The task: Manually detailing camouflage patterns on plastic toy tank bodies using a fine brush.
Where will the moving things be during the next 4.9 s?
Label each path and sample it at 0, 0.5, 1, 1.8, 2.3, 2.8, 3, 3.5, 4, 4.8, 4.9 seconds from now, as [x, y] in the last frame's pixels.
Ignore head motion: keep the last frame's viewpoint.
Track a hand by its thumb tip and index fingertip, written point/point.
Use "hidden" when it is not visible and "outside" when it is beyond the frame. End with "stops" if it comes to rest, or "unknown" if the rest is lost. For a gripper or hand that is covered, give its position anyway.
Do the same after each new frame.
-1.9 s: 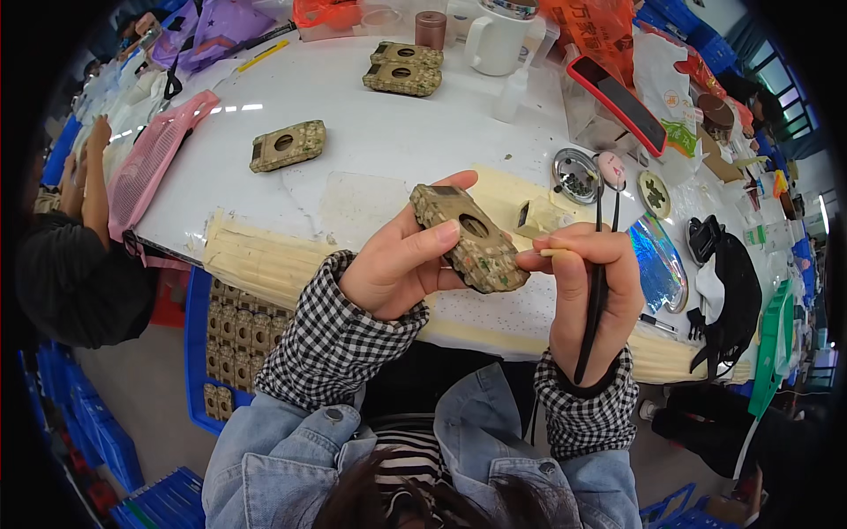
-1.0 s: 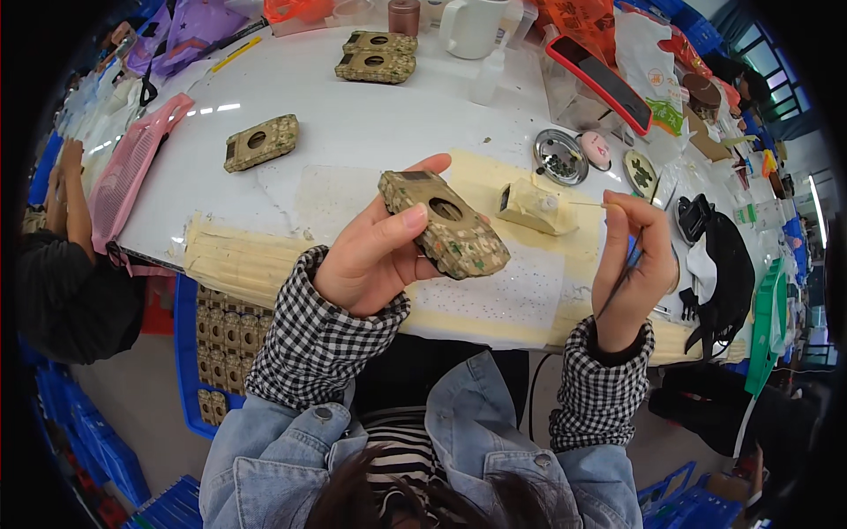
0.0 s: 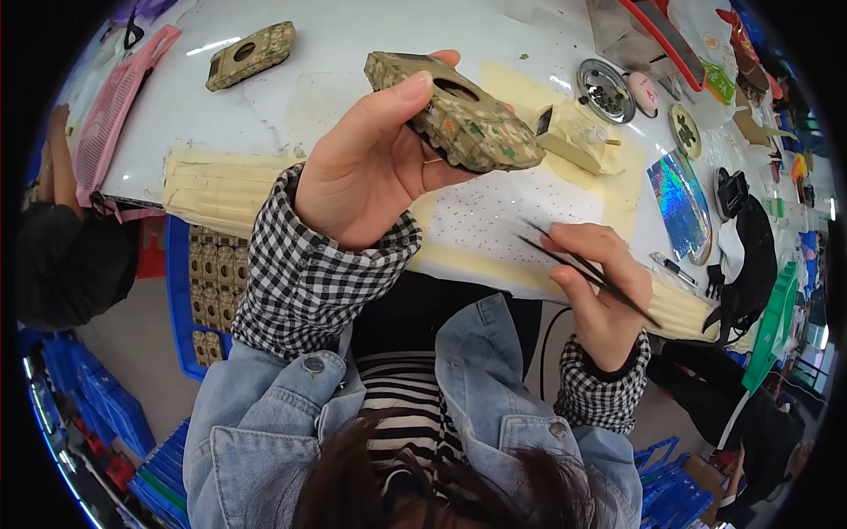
black tweezers: [590, 272] [584, 235] [581, 234] [580, 232] [583, 244] [519, 242] [524, 246] [532, 227] stops
left hand: [402, 74]/[460, 63] [405, 77]/[460, 66] [408, 76]/[463, 65] [402, 76]/[459, 63] [398, 74]/[455, 61] [385, 64]/[451, 55] [389, 65]/[453, 55] [390, 66]/[452, 51] [388, 64]/[451, 52] [389, 74]/[443, 59] unknown
right hand: [553, 263]/[563, 231] [533, 228]/[535, 222] [532, 228]/[534, 225] [533, 228]/[534, 222] [529, 236]/[534, 223] [469, 236]/[475, 214] [469, 237]/[477, 212] [478, 222]/[486, 203] stops

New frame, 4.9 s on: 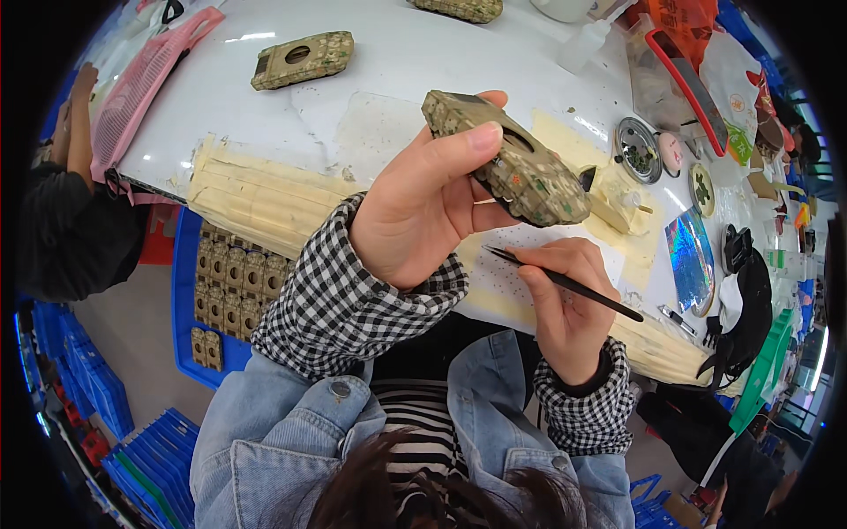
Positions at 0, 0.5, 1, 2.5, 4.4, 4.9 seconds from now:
camouflage toy tank body: [508, 158] [508, 159] [507, 158] [519, 183] stops
black tweezers: [564, 282] [563, 283] [566, 284] [708, 318] hidden [683, 288]
right hand: [515, 273]/[526, 256] [515, 275]/[523, 256] [517, 275]/[526, 256] [682, 310]/[675, 282] unknown

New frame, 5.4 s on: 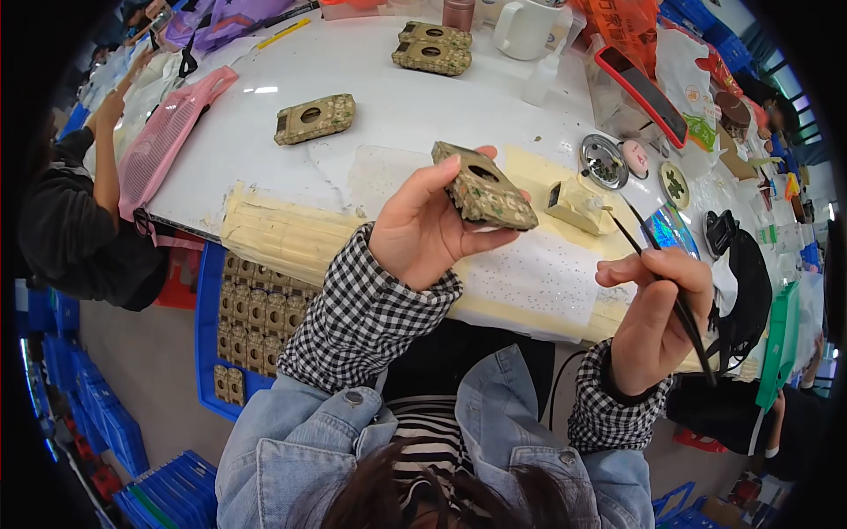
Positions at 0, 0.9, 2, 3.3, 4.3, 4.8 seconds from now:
camouflage toy tank body: [483, 188] [445, 166] [448, 169] [474, 187] [494, 199] [505, 213]
black tweezers: [672, 291] [530, 299] [532, 297] [639, 314] [644, 253] [627, 249]
thin yellow-handled applicator: [605, 208] [605, 208] [605, 208] [605, 208] [610, 207] [566, 223]
left hand: [439, 159]/[495, 153] [376, 148]/[454, 130] [389, 147]/[438, 131] [429, 159]/[471, 143] [459, 170]/[501, 162] [473, 179]/[514, 174]
right hand: [662, 286]/[650, 255] [495, 295]/[500, 274] [497, 291]/[500, 274] [625, 275]/[625, 264] [624, 212]/[632, 208] [581, 221]/[584, 212]

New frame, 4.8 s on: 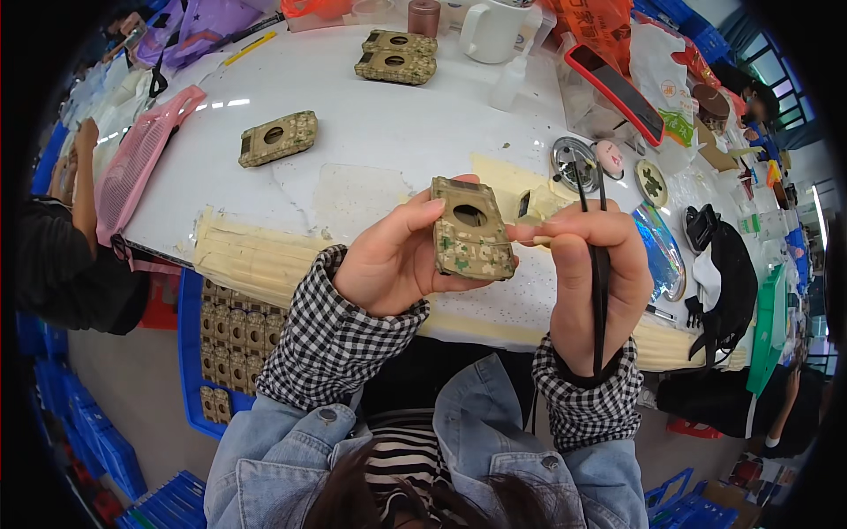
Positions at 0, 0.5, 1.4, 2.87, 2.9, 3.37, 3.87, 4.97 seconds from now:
camouflage toy tank body: [471, 229] [475, 230] [463, 229] hidden hidden hidden [444, 222] [468, 221]
black tweezers: [598, 264] [585, 263] [636, 268] [614, 300] [614, 300] [614, 300] [615, 300] [589, 251]
thin yellow-handled applicator: [532, 239] [517, 234] [602, 210] [580, 214] stops
right hand: [547, 237]/[551, 227] [533, 231]/[535, 222] [628, 211]/[628, 211] [594, 290]/[586, 290] [594, 290]/[586, 291] [592, 292]/[585, 291] [598, 290]/[588, 290] [551, 244]/[544, 234]

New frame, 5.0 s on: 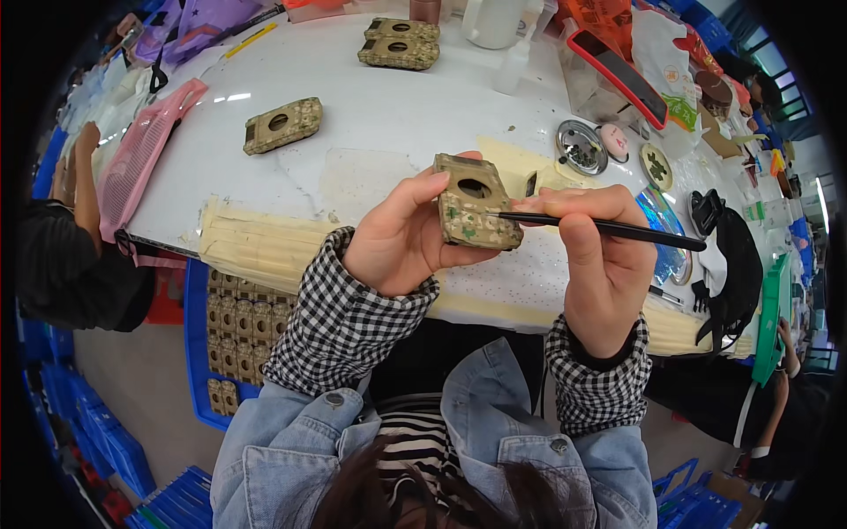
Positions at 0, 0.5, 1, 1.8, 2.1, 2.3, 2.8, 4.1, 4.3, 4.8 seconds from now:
black tweezers: [598, 226] [589, 220] [588, 220] [658, 236] [634, 234] [615, 228] [633, 258] [590, 240] [591, 240] [642, 234]
thin yellow-handled applicator: [587, 194] [587, 194] [587, 194] [587, 194] [587, 194] [589, 195] [582, 218] [532, 209] [532, 209] [601, 199]
right hand: [561, 219]/[553, 209] [544, 215]/[540, 205] [545, 215]/[539, 207] [631, 217]/[620, 199] [615, 202]/[621, 192] [595, 202]/[604, 190] [587, 220]/[598, 203] [545, 207]/[544, 204] [546, 207]/[546, 203] [617, 197]/[607, 190]

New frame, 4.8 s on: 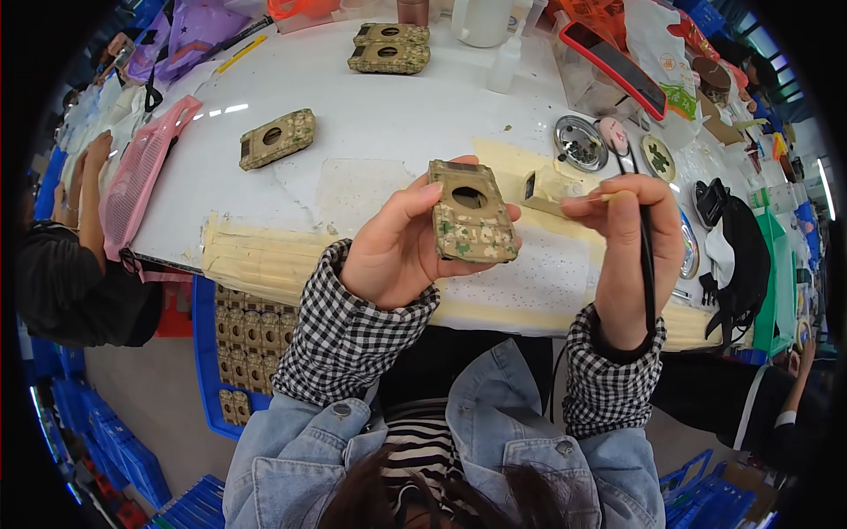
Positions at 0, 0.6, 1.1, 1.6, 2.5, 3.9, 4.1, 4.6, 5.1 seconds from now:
camouflage toy tank body: [471, 212] [457, 212] [452, 210] hidden hidden [453, 210] stops
black tweezers: [642, 231] [645, 246] [628, 272] [624, 272] stops
thin yellow-handled applicator: [598, 197] [584, 187] stops
right hand: [614, 194]/[603, 187] [618, 225]/[641, 197] [607, 263]/[595, 259] [599, 264]/[589, 259] stops

